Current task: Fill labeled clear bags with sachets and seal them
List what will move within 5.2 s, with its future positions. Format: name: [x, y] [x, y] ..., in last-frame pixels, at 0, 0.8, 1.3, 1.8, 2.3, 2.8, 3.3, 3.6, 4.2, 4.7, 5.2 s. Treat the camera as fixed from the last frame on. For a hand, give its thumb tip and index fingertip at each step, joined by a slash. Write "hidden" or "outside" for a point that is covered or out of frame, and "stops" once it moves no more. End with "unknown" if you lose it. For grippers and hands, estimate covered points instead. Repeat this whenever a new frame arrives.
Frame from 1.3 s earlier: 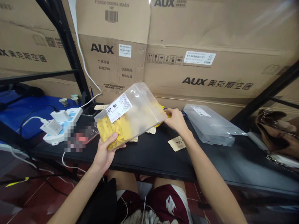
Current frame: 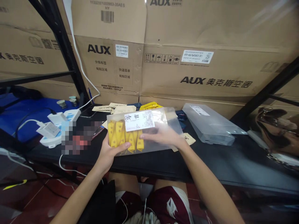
labeled clear zip bag: [143, 130] [126, 117] [128, 119] [136, 123] [123, 118] [123, 118] [123, 119] [123, 119] [123, 119] [127, 120] [136, 125]
yellow sachet: [140, 141] [125, 125] [129, 129] [133, 134] hidden hidden hidden hidden hidden hidden hidden
yellow sachet: hidden [154, 121] [150, 118] [165, 114] [127, 121] [128, 122] [129, 123] [128, 123] [128, 123] [133, 124] [138, 131]
yellow sachet: hidden hidden hidden hidden hidden [154, 108] [153, 107] [152, 106] [144, 144] [150, 137] [178, 105]
left hand: [131, 143]/[123, 128] [116, 132]/[113, 127] [118, 134]/[116, 128] [125, 137]/[118, 127] [115, 132]/[113, 127] [115, 132]/[111, 126] [117, 132]/[112, 126] [117, 132]/[112, 127] [116, 131]/[111, 126] [121, 131]/[114, 125] [125, 135]/[118, 126]
right hand: [140, 136]/[139, 128] [160, 126]/[149, 122] [155, 127]/[148, 121] [169, 113]/[163, 103] [176, 103]/[172, 106] [156, 114]/[152, 115] [156, 116]/[152, 117] [160, 112]/[155, 112] [142, 149]/[140, 146] [149, 143]/[143, 134] [179, 110]/[186, 94]

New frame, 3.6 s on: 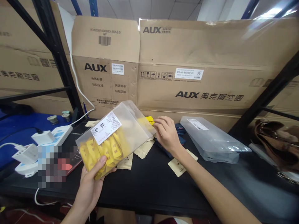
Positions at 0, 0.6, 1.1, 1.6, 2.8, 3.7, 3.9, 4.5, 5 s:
labeled clear zip bag: [116, 137] [115, 137] [120, 138] [130, 144] [115, 133] [115, 134] [118, 136] [121, 137] [134, 147]
yellow sachet: [121, 142] [121, 142] [127, 143] [132, 152] hidden hidden hidden hidden hidden
yellow sachet: [148, 122] [139, 166] [146, 158] [173, 122] [123, 135] [123, 137] [126, 138] [130, 143] [140, 158]
yellow sachet: hidden hidden hidden hidden [151, 124] [146, 168] [147, 168] [161, 133] [164, 145]
left hand: [107, 154]/[103, 147] [106, 154]/[102, 145] [112, 153]/[105, 144] [116, 159]/[110, 146] [103, 152]/[101, 143] [105, 153]/[104, 145] [107, 155]/[104, 145] [110, 157]/[106, 144] [119, 164]/[113, 146]
right hand: [155, 127]/[151, 127] [137, 173]/[135, 168] [145, 165]/[138, 154] [175, 128]/[181, 110] [152, 132]/[149, 131] [145, 171]/[138, 167] [156, 169]/[139, 164] [164, 141]/[164, 123] [170, 142]/[173, 131]

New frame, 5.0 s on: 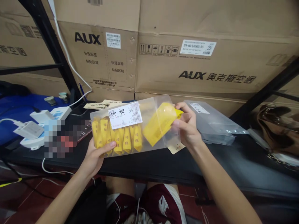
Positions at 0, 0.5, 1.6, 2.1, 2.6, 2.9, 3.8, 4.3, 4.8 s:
labeled clear zip bag: [133, 127] [137, 129] [118, 115] [118, 115] [117, 114] [118, 114] [122, 118] [131, 126] [134, 128]
yellow sachet: [162, 124] [152, 126] [130, 111] [130, 112] [128, 111] [129, 112] [135, 118] [146, 130] [146, 131]
yellow sachet: hidden hidden [152, 106] [151, 109] [154, 115] [137, 139] [168, 112] [171, 121] [174, 123]
left hand: [117, 140]/[112, 125] [121, 143]/[114, 126] [106, 132]/[105, 125] [106, 133]/[105, 125] [105, 132]/[104, 124] [106, 132]/[105, 124] [110, 134]/[107, 124] [117, 140]/[111, 127] [116, 141]/[111, 126]
right hand: [168, 121]/[173, 111] [151, 130]/[153, 122] [157, 111]/[155, 113] [157, 115]/[156, 115] [158, 116]/[154, 119] [138, 143]/[133, 138] [162, 122]/[162, 108] [162, 133]/[165, 115] [168, 137]/[162, 124]

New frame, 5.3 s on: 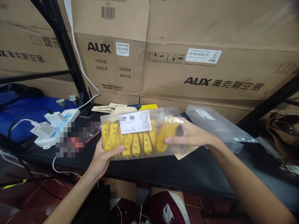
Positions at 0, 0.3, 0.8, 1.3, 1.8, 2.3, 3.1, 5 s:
labeled clear zip bag: [142, 134] [143, 132] [140, 131] [123, 119] [125, 122] [125, 122] [134, 126] [119, 117]
yellow sachet: [167, 132] [171, 129] [156, 133] [137, 117] [141, 120] [141, 122] [149, 129] [134, 115]
yellow sachet: hidden hidden hidden hidden [160, 110] [157, 147] [185, 115] [135, 105]
left hand: [125, 145]/[118, 129] [123, 145]/[117, 129] [122, 143]/[117, 129] [111, 134]/[109, 126] [113, 135]/[110, 126] [115, 136]/[111, 126] [119, 140]/[114, 129] [110, 134]/[107, 126]
right hand: [164, 141]/[158, 132] [166, 146]/[159, 137] [157, 125]/[157, 129] unknown

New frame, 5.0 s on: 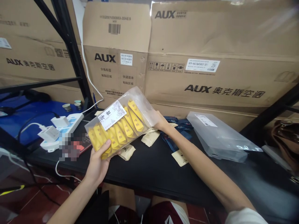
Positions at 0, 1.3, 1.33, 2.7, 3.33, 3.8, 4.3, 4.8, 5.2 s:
labeled clear zip bag: [121, 123] [124, 127] [125, 128] [133, 132] [136, 136] [135, 136] [131, 133] [130, 131] [133, 133]
yellow sachet: [135, 120] [144, 125] [145, 127] [150, 134] [154, 139] [152, 139] [149, 138] [147, 131] [150, 135]
yellow sachet: [137, 111] [146, 118] [147, 120] [153, 126] [158, 131] [155, 130] [153, 128] [150, 123] [154, 126]
yellow sachet: hidden [161, 152] [161, 152] [184, 117] [184, 135] [182, 127] [176, 125] [172, 114] [178, 113]
left hand: [112, 139]/[109, 130] [116, 143]/[109, 131] [117, 144]/[110, 131] [117, 147]/[113, 133] [120, 149]/[113, 135] [120, 149]/[114, 135] [118, 146]/[114, 134] stops
right hand: [149, 119]/[146, 119] [160, 166]/[154, 166] [163, 165]/[156, 164] [175, 128]/[180, 103] [178, 151]/[176, 133] [174, 143]/[171, 128] [170, 124]/[170, 122] [168, 114]/[172, 111] [169, 118]/[167, 98]

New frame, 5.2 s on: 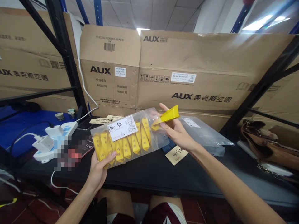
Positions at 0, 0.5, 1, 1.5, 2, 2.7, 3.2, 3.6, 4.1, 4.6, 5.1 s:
labeled clear zip bag: [129, 137] [133, 141] [133, 141] [122, 134] [121, 134] [156, 135] [157, 150] [164, 151] stops
yellow sachet: [144, 138] [148, 143] [146, 145] hidden hidden hidden hidden hidden hidden hidden hidden
yellow sachet: [147, 130] [151, 136] [146, 136] hidden hidden hidden hidden hidden hidden hidden hidden
yellow sachet: [166, 117] [158, 139] [155, 144] [147, 133] [145, 131] [166, 124] [155, 131] [162, 133] [167, 135] [165, 133] [164, 136]
left hand: [116, 150]/[110, 139] [118, 151]/[111, 139] [116, 151]/[109, 139] [110, 149]/[102, 137] [107, 151]/[103, 139] [137, 158]/[134, 164] [148, 139]/[141, 121] [155, 144]/[148, 127] [149, 134]/[154, 132] [148, 130]/[149, 118] [147, 127]/[149, 119]
right hand: [159, 122]/[157, 105] [156, 141]/[149, 127] [157, 148]/[146, 135] [151, 133]/[133, 125] [140, 153]/[131, 121] [173, 136]/[158, 126] [164, 138]/[166, 135] [179, 133]/[179, 125] [183, 139]/[183, 132] [180, 130]/[179, 121] [178, 130]/[175, 127]

